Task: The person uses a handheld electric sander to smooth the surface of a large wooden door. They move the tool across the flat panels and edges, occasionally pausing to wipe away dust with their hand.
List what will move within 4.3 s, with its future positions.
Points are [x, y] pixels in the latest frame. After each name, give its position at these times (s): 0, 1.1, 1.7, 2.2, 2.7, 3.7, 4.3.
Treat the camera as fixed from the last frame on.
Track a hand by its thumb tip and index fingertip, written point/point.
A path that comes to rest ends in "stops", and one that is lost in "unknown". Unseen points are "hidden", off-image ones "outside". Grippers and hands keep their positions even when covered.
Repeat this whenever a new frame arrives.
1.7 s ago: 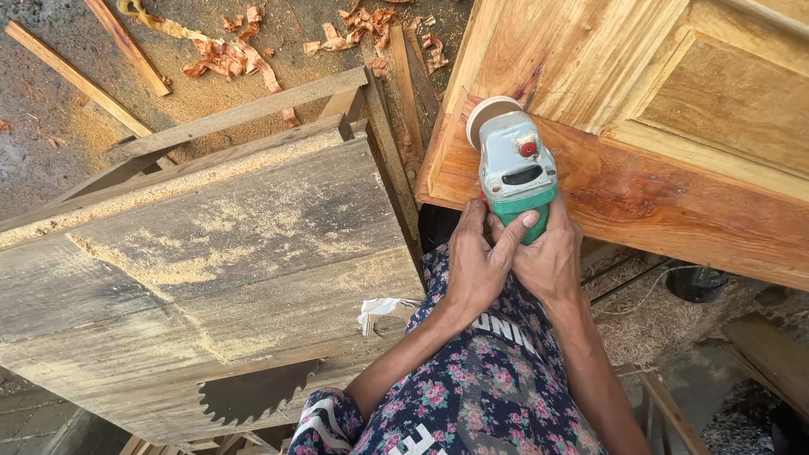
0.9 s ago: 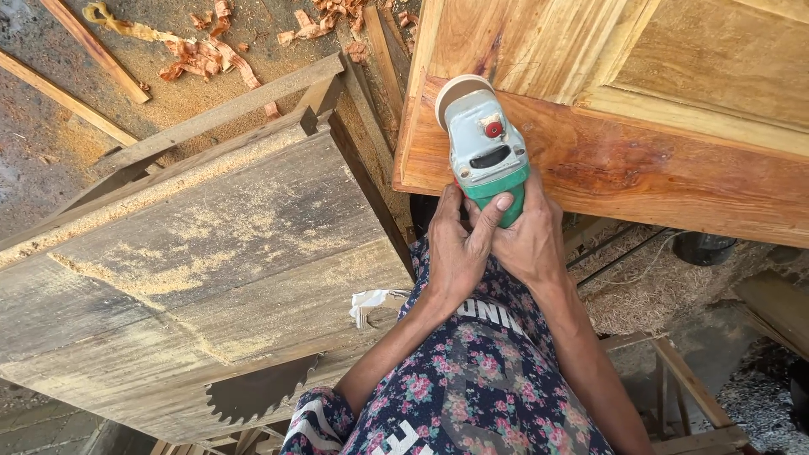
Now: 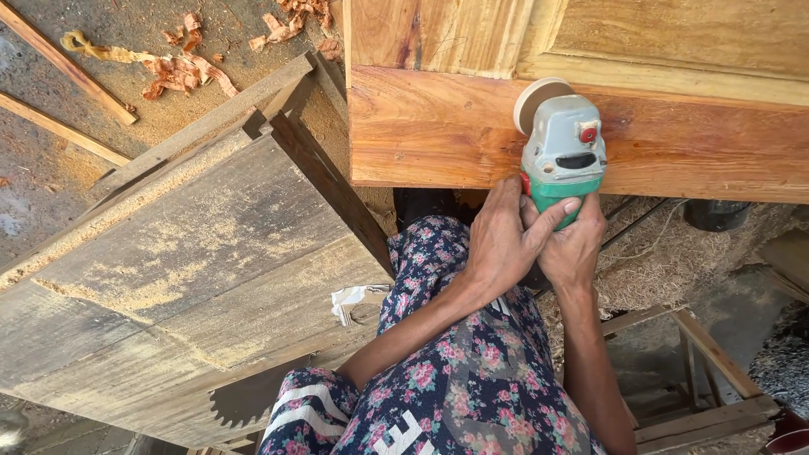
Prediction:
green and grey electric disc sander: [564, 154] [413, 133] [450, 141] [535, 158] [623, 162] [684, 172] [539, 159]
left hand: [570, 207]/[531, 191] [418, 183]/[406, 167] [464, 191]/[444, 173] [550, 203]/[518, 182] [639, 213]/[592, 190] [709, 224]/[650, 208] [553, 211]/[520, 192]
right hand: [528, 199]/[568, 173] [399, 191]/[431, 151] [433, 199]/[466, 159] [510, 211]/[547, 170] [587, 214]/[627, 180] [635, 206]/[674, 189] [513, 209]/[547, 179]

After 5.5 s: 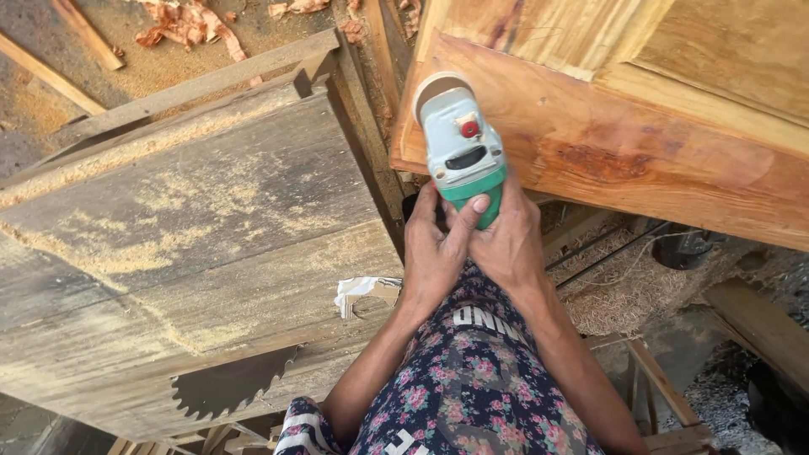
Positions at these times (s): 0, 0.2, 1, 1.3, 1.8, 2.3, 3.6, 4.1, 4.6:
green and grey electric disc sander: [461, 152] [485, 164] [596, 197] [635, 204] [693, 223] [707, 232] [454, 180] [462, 192] [561, 215]
left hand: [481, 197]/[454, 174] [507, 213]/[477, 183] [611, 244]/[571, 216] [649, 251]/[604, 223] [710, 272]/[657, 242] [725, 279]/[665, 246] [466, 231]/[446, 204] [481, 241]/[457, 212] [577, 260]/[544, 233]
right hand: [450, 212]/[483, 165] [472, 224]/[506, 176] [566, 241]/[604, 207] [595, 245]/[632, 218] [645, 252]/[681, 238] [660, 248]/[677, 247] [434, 226]/[469, 191] [456, 245]/[480, 206] [535, 262]/[571, 226]

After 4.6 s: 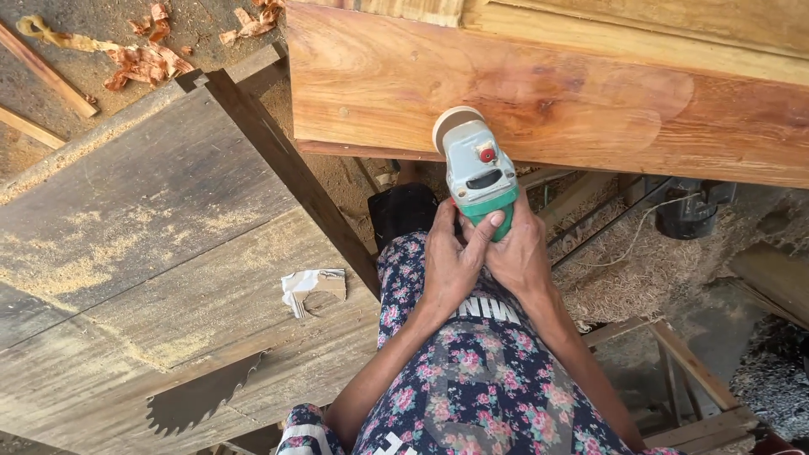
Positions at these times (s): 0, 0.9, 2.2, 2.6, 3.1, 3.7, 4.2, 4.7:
green and grey electric disc sander: [479, 173] [644, 194] outside [785, 199] [677, 187] [553, 166] [663, 154] [771, 170]
left hand: [496, 215]/[471, 196] [668, 236]/[623, 218] outside/[780, 248] outside/[742, 233] [706, 231]/[647, 216] [585, 207]/[550, 182] [689, 197]/[637, 186] outside/[741, 207]
right hand: [462, 227]/[492, 183] [615, 236]/[646, 207] [752, 233]/[774, 223] [727, 223]/[747, 214] [636, 228]/[670, 203] [545, 218]/[568, 171] [641, 207]/[666, 175] [731, 210]/[757, 187]

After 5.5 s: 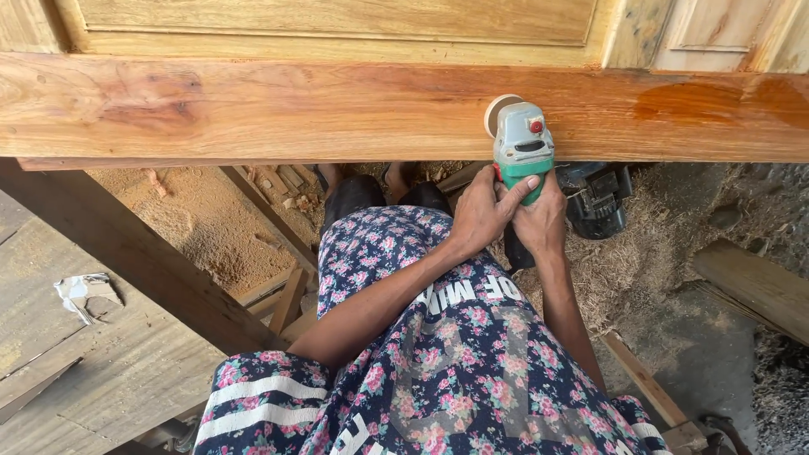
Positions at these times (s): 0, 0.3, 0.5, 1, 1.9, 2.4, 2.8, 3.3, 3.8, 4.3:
green and grey electric disc sander: [522, 147] [566, 146] [550, 140] [394, 128] [279, 113] [422, 110] [508, 113] [588, 117] [650, 118] [669, 119]
left hand: [538, 181]/[508, 186] [576, 180]/[542, 180] [552, 173]/[522, 173] [391, 163]/[386, 169] [291, 146]/[299, 148] [435, 144]/[422, 150] [521, 146]/[499, 153] [614, 145]/[573, 157] [683, 145]/[630, 158] [700, 142]/[642, 152]
right hand: [496, 181]/[526, 164] [532, 175]/[560, 168] [516, 169]/[539, 166] [381, 166]/[408, 152] [285, 164]/[302, 134] [422, 154]/[437, 129] [503, 159]/[520, 128] [564, 165]/[590, 139] [615, 160]/[643, 146] [622, 152]/[647, 153]

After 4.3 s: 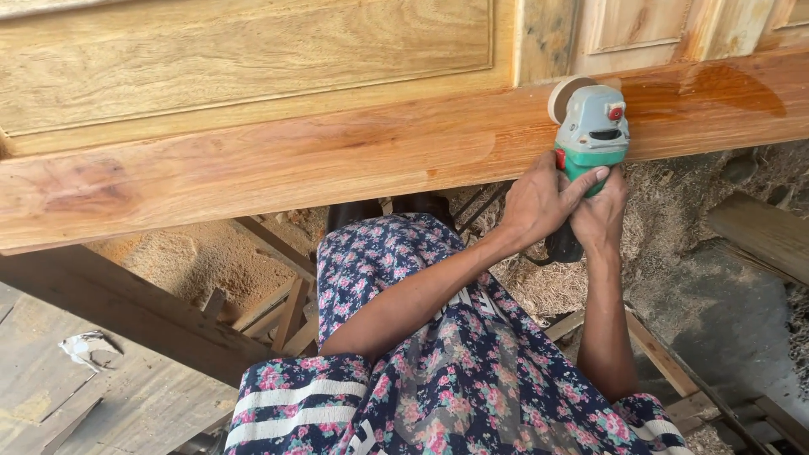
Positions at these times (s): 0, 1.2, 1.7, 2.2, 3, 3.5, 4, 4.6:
green and grey electric disc sander: [592, 134] [352, 210] [463, 198] [553, 189] [672, 176] [592, 191] [451, 206] [495, 176]
left hand: [606, 171]/[566, 172] [362, 245]/[364, 233] [474, 236]/[457, 227] [571, 225]/[540, 221] [696, 213]/[646, 207] [612, 230]/[573, 225] [469, 245]/[454, 237] [515, 214]/[494, 207]
right hand: [556, 166]/[584, 162] [361, 255]/[371, 222] [450, 238]/[473, 207] [534, 227]/[559, 201] [630, 203]/[654, 199] [563, 222]/[586, 209] [445, 251]/[462, 222] [492, 223]/[506, 189]

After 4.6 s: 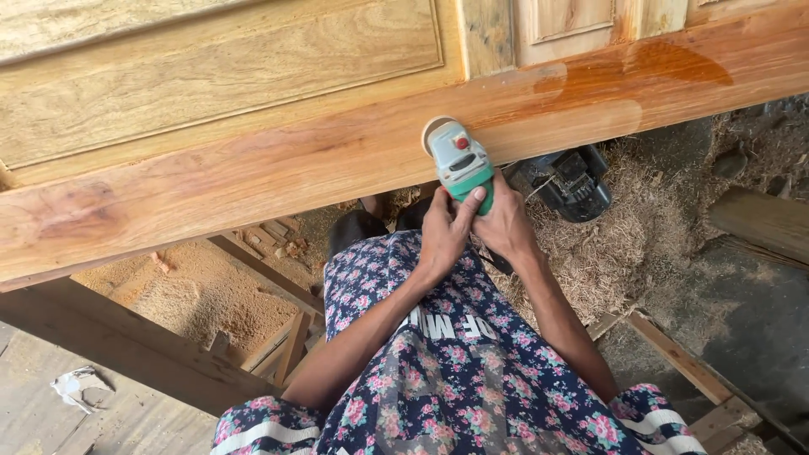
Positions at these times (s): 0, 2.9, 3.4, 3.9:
green and grey electric disc sander: [461, 163] hidden hidden [508, 353]
handful of wood shavings: hidden [484, 264] [589, 103] [712, 51]
left hand: [482, 193]/[466, 195] [493, 265]/[482, 262] [555, 130]/[597, 98] [691, 91]/[730, 52]

